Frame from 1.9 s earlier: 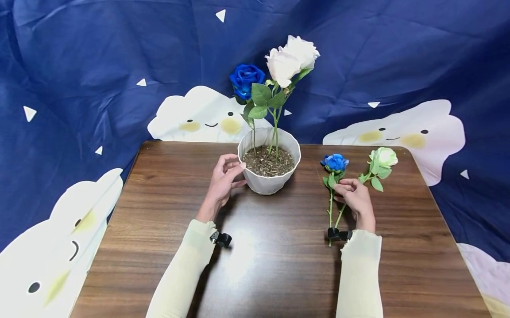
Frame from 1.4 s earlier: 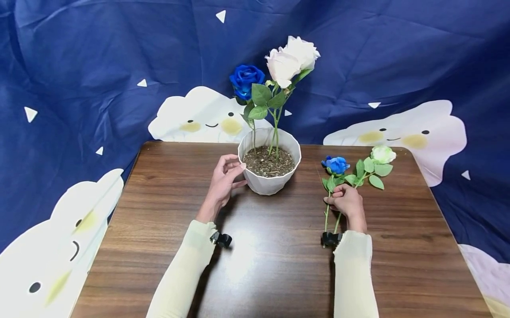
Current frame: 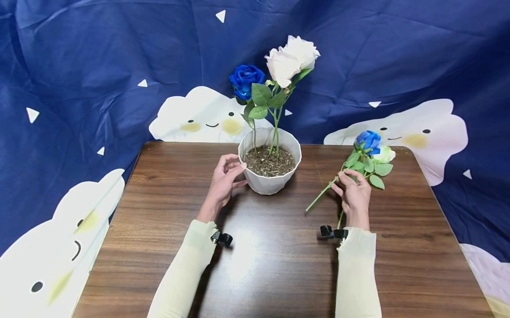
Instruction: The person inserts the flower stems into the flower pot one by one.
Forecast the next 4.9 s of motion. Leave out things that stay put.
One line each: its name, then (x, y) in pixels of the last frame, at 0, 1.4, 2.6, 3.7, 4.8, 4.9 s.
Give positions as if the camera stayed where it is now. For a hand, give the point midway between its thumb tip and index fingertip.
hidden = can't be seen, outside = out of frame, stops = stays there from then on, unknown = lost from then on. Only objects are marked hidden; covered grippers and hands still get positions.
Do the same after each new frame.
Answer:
light blue rose: (351, 162) (361, 141) (345, 115) (306, 115) (263, 120) (261, 120)
right hand: (347, 172) (355, 150) (332, 128) (295, 129) (267, 137) (266, 137)

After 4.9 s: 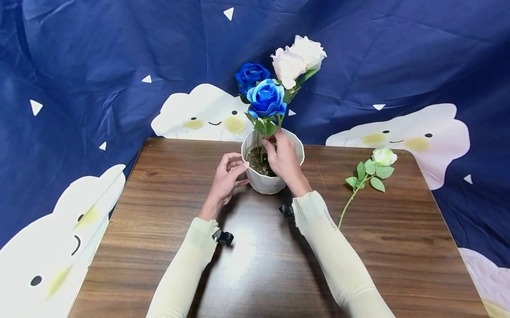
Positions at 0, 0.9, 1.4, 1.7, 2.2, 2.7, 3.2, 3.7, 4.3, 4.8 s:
right hand: (270, 137) (269, 138) (270, 137) (270, 138) (271, 141) (274, 139) (285, 145) (307, 142) (328, 148) (344, 151)

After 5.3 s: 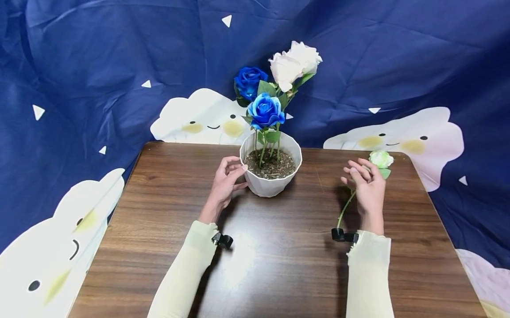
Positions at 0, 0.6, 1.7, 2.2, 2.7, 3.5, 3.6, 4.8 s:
pale green rose: (368, 177) (368, 177) (368, 179) (364, 178) (382, 163) (391, 156) (390, 155) (396, 138)
right hand: (360, 163) (365, 184) (356, 194) (356, 187) (370, 176) (372, 169) (370, 169) (365, 151)

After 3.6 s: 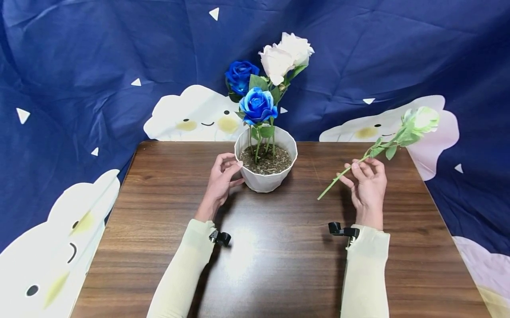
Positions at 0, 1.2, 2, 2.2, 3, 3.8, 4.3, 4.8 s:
pale green rose: (383, 147) (390, 129) (387, 111) (379, 107) (344, 96) (316, 94) (311, 92) (306, 96)
right hand: (366, 162) (360, 143) (343, 130) (335, 129) (312, 124) (297, 130) (293, 132) (293, 135)

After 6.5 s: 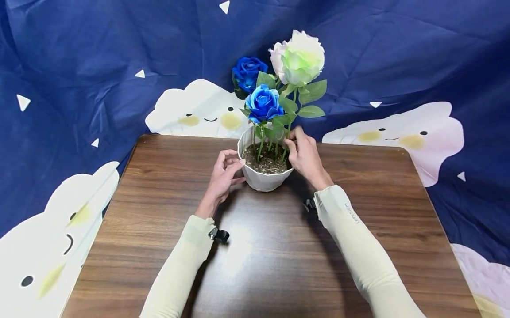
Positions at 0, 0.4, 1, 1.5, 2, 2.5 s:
pale green rose: (296, 99) (306, 94) (307, 94) (306, 95) (296, 99) (291, 104)

